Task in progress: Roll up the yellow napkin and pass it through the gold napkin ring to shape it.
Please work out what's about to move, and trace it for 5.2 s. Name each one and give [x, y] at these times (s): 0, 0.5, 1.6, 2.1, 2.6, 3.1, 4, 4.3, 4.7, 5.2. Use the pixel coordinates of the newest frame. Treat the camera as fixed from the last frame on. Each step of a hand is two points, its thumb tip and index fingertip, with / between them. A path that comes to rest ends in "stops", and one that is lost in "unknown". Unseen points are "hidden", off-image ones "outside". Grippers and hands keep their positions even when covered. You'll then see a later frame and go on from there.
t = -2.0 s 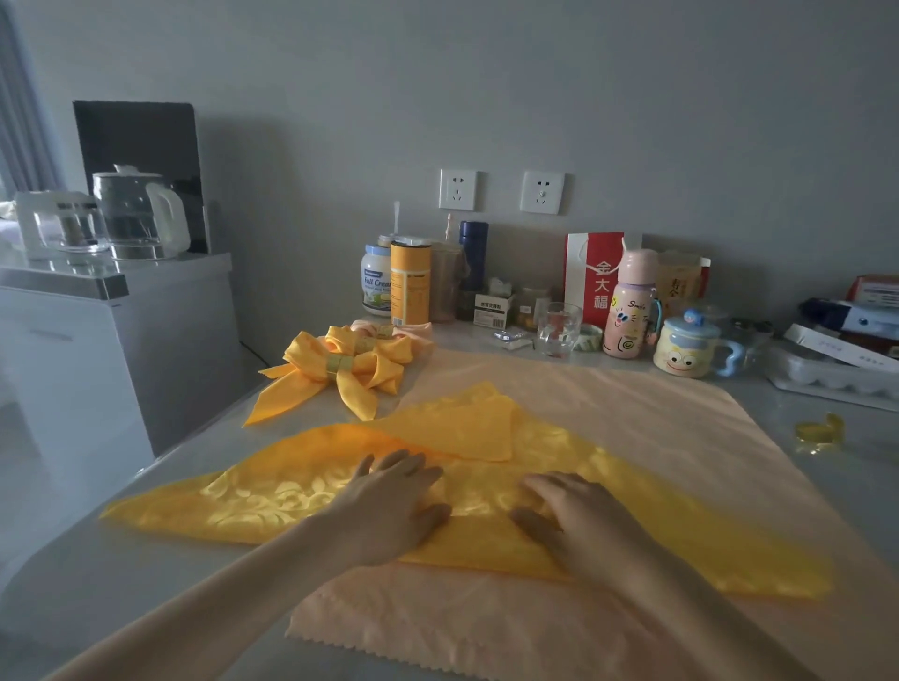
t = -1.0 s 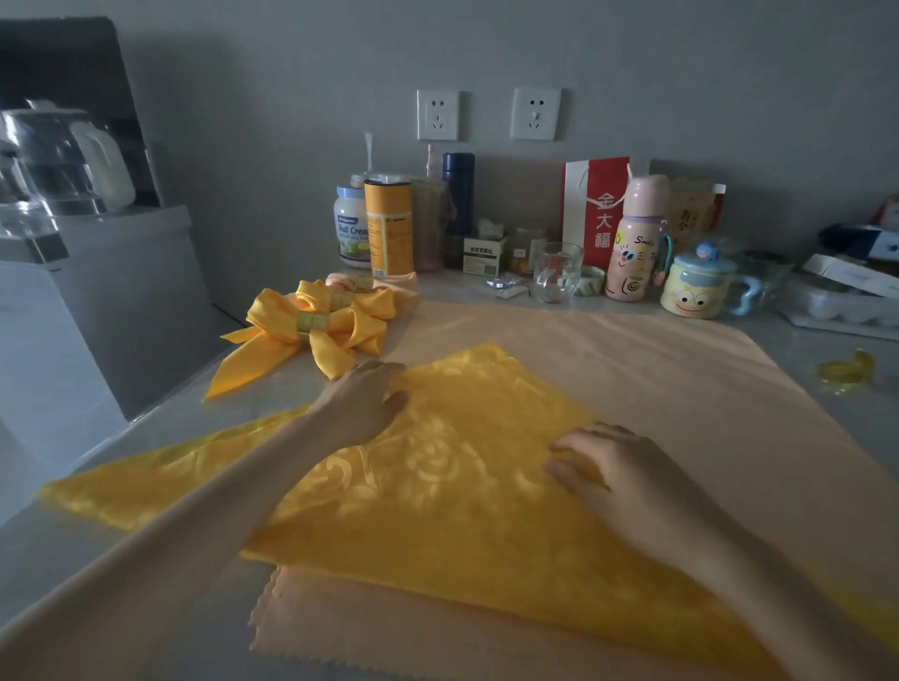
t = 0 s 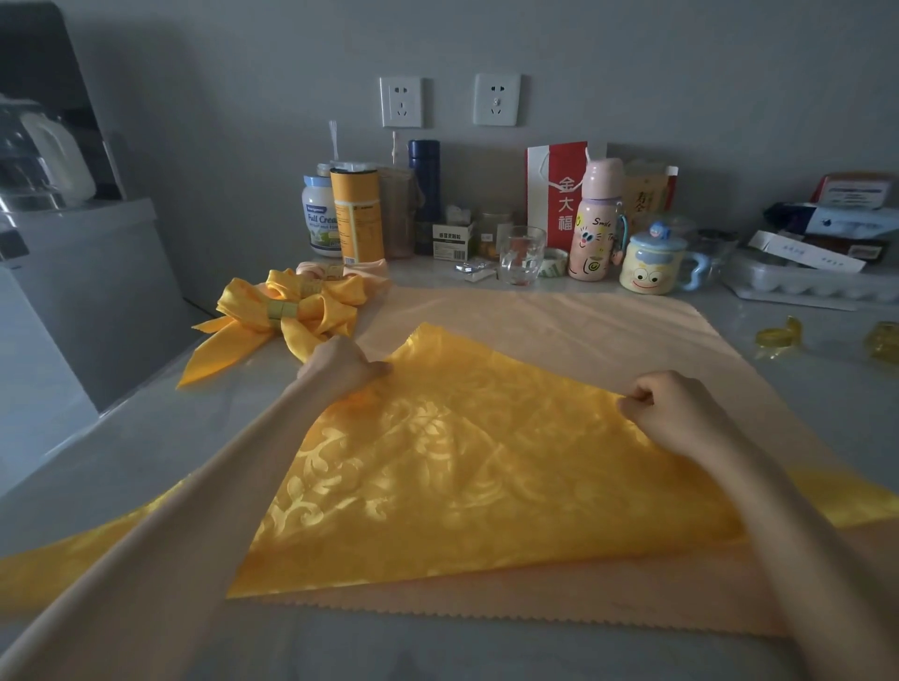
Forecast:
yellow patterned napkin: [471, 470] [478, 490] [507, 455] [505, 449] [517, 413] [464, 434] [460, 416] [459, 413] [452, 421] [502, 420]
left hand: [390, 359]/[361, 375] [396, 369]/[365, 371] [409, 385]/[391, 379] [399, 383]/[404, 379] [538, 452]/[514, 404] [400, 476]/[384, 413] [185, 447]/[163, 471] [428, 497]/[406, 427] [251, 513]/[236, 453] [498, 421]/[495, 378]
right hand: [617, 397]/[637, 419] [615, 430]/[627, 425] [671, 389]/[687, 409] [660, 403]/[680, 410] [552, 399]/[561, 363] [493, 450]/[485, 401] [474, 460]/[464, 407] [467, 441]/[466, 403] [476, 459]/[466, 404] [513, 423]/[502, 397]

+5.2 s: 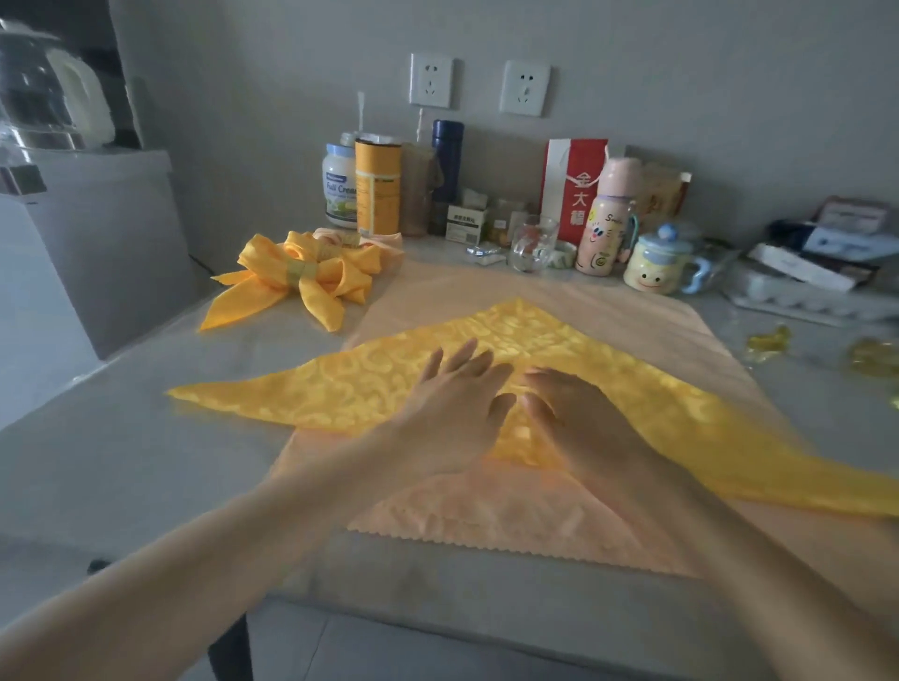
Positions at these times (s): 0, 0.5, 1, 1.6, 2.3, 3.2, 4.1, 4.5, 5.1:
yellow patterned napkin: [513, 386] [533, 400] [537, 396] [539, 413] [508, 419] [514, 424] [506, 432] [508, 429] [515, 432]
left hand: [512, 384]/[510, 347] [553, 454]/[525, 386] [556, 453]/[525, 388] [551, 361]/[535, 345] [480, 334]/[473, 325] [472, 313]/[486, 316] [502, 323]/[495, 304] [504, 310]/[499, 300] [513, 323]/[510, 310]
right hand: [523, 389]/[512, 367] [617, 446]/[621, 401] [842, 493]/[874, 449] [598, 370]/[580, 358] [564, 343]/[589, 342] [573, 336]/[568, 329] [504, 340]/[505, 322] [542, 331]/[541, 323] [528, 321]/[541, 336]

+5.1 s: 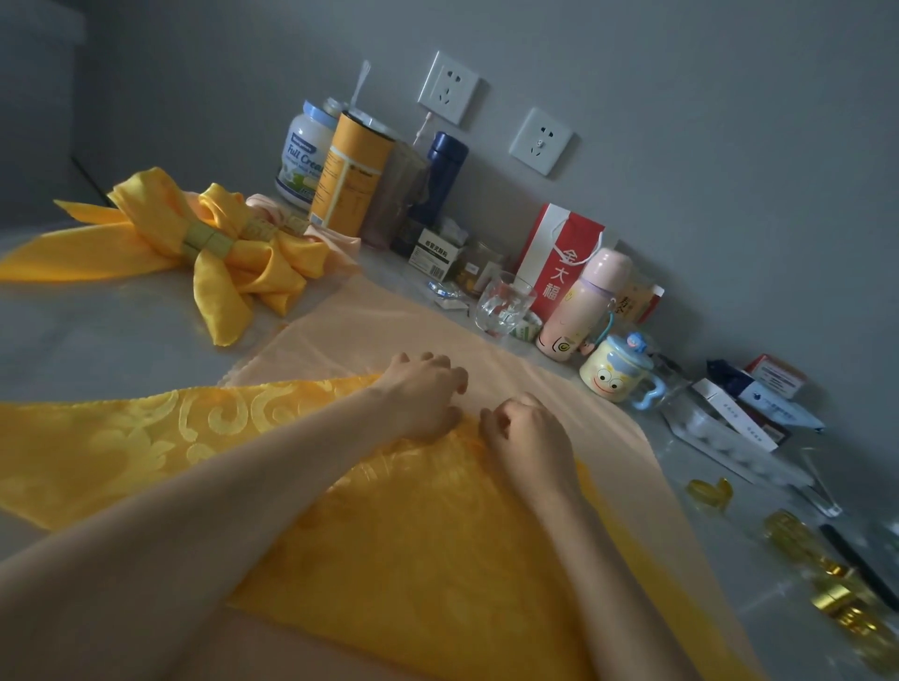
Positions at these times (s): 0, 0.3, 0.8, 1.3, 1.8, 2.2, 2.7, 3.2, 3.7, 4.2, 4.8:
yellow patterned napkin: [428, 548] [428, 545] [427, 532] [425, 534] [422, 549] [439, 547] [447, 539] [451, 539] [457, 547] [447, 529] [467, 554]
left hand: [467, 402]/[466, 382] [459, 402]/[449, 369] [456, 416]/[455, 395] [454, 406]/[467, 397] [473, 417]/[465, 399] [472, 412]/[467, 404] [454, 424]/[456, 412] [489, 426]/[454, 439] [471, 432]/[469, 399] [439, 429]/[455, 425] [469, 451]/[460, 433]
right hand: [486, 407]/[495, 430] [463, 417]/[470, 407] [498, 444]/[488, 430] [486, 436]/[505, 440] [478, 427]/[471, 428] [507, 448]/[510, 429] [515, 466]/[511, 442] [522, 469]/[516, 479] [496, 467]/[508, 434] [559, 490]/[555, 471] [573, 489]/[578, 531]

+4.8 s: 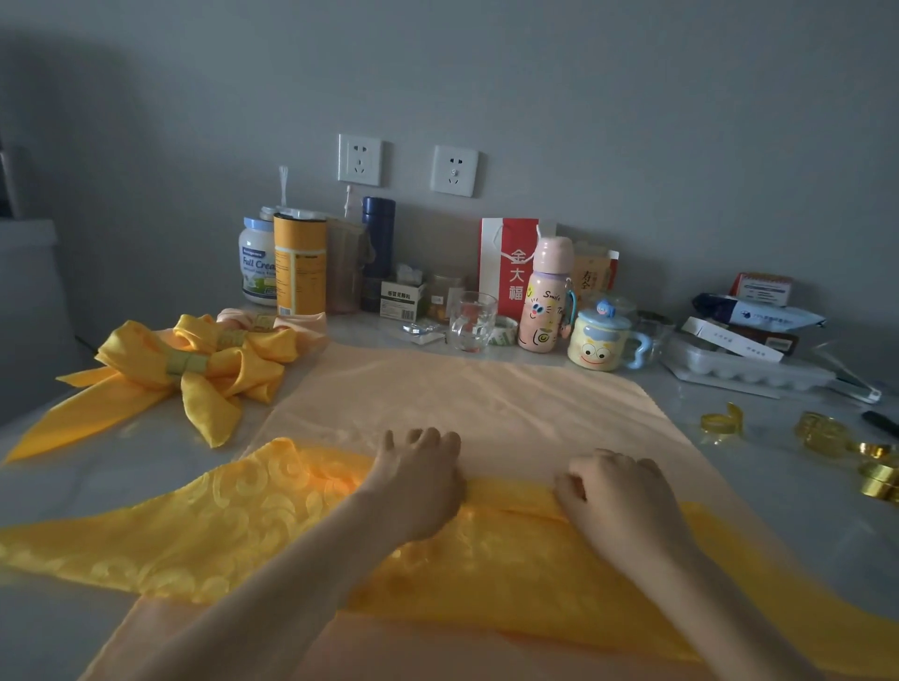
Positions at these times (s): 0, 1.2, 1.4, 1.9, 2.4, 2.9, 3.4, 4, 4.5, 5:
yellow patterned napkin: [485, 555] [463, 543] [468, 532] [476, 543] [477, 541] [469, 538] [476, 560] [487, 547] [499, 548] [522, 549]
left hand: [459, 461]/[451, 449] [410, 476]/[419, 459] [411, 468]/[421, 451] [443, 471]/[462, 450] [433, 472]/[450, 447] [427, 496]/[440, 473] [453, 502]/[446, 479] [443, 520]/[448, 500] [478, 509]/[449, 516] [507, 507]/[510, 469]
right hand: [558, 461]/[573, 497] [547, 497]/[541, 489] [557, 499]/[560, 496] [497, 467]/[506, 480] [517, 496]/[517, 458] [539, 513]/[534, 512] [508, 535]/[532, 554] [543, 544]/[536, 530] [534, 542]/[535, 551] [527, 513]/[534, 487]

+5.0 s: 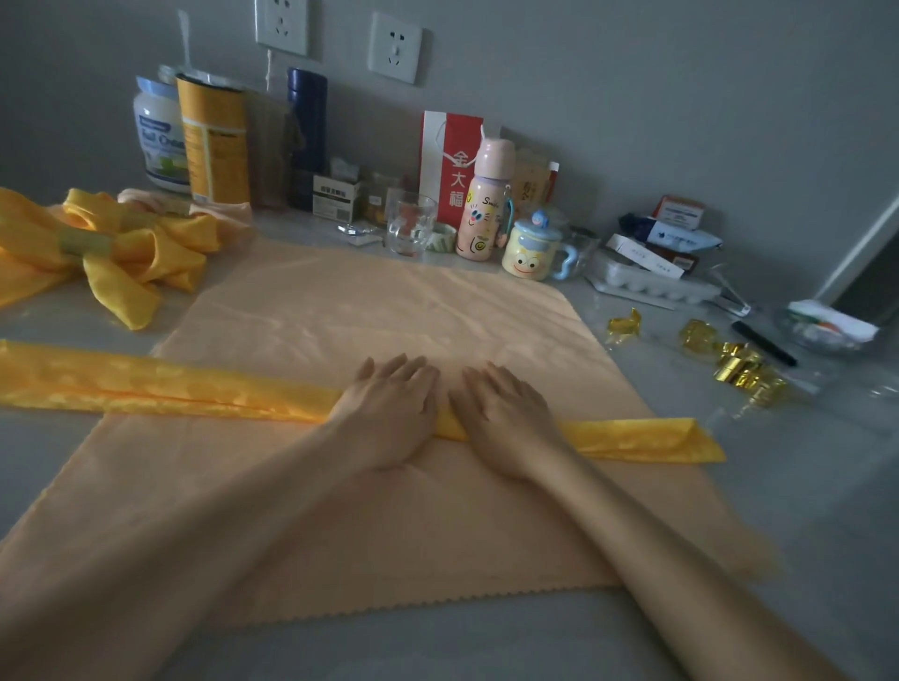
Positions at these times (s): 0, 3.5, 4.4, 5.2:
yellow patterned napkin: [447, 418] [365, 473] [428, 405] [373, 326]
gold napkin ring: [624, 324] [624, 324] [624, 324] [601, 305]
left hand: [435, 383]/[440, 354] [349, 410]/[345, 435] [433, 402]/[407, 389] [421, 358]/[432, 362]
right hand: [453, 388]/[461, 371] [364, 467]/[393, 468] [646, 390]/[643, 373] [605, 322]/[595, 332]

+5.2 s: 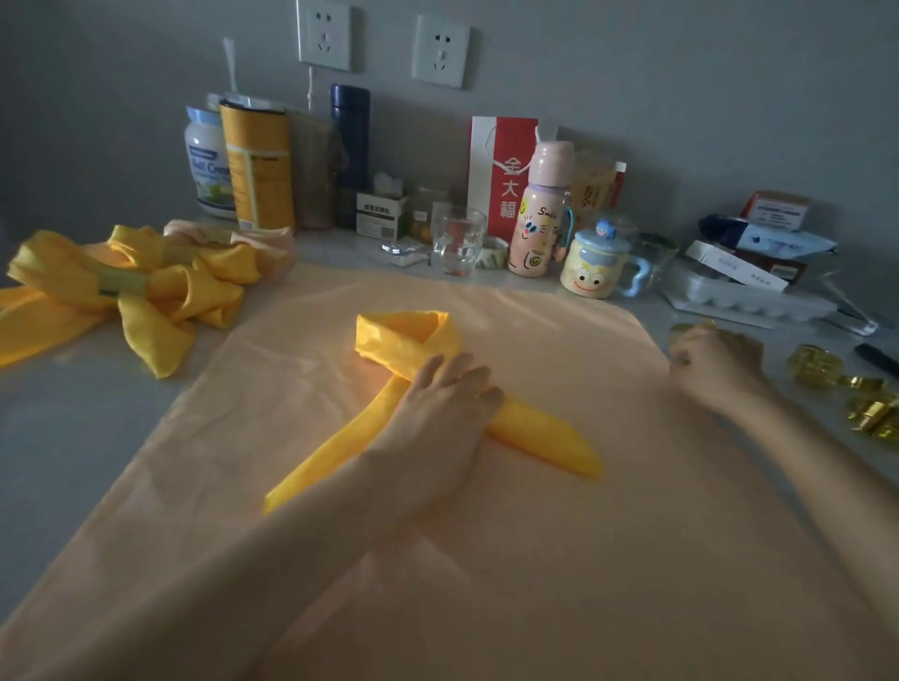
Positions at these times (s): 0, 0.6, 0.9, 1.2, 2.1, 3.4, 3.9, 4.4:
yellow patterned napkin: [410, 372] [414, 391] [408, 388] [407, 389] [414, 389] [426, 379] [420, 378] [429, 384]
gold napkin ring: [685, 334] [551, 441] [542, 444] [544, 436] [530, 463] [465, 420] [460, 410] [456, 400]
left hand: [465, 414]/[479, 412] [508, 437]/[526, 395] [507, 424]/[516, 406] [503, 421]/[513, 404] [554, 481]/[549, 423] [471, 422]/[483, 354] unknown
right hand: [692, 356]/[678, 367] [577, 452]/[533, 457] [546, 442]/[528, 416] [563, 453]/[522, 436] [535, 444]/[526, 455] [533, 459]/[536, 476] [532, 469]/[545, 472] [490, 477]/[467, 438]

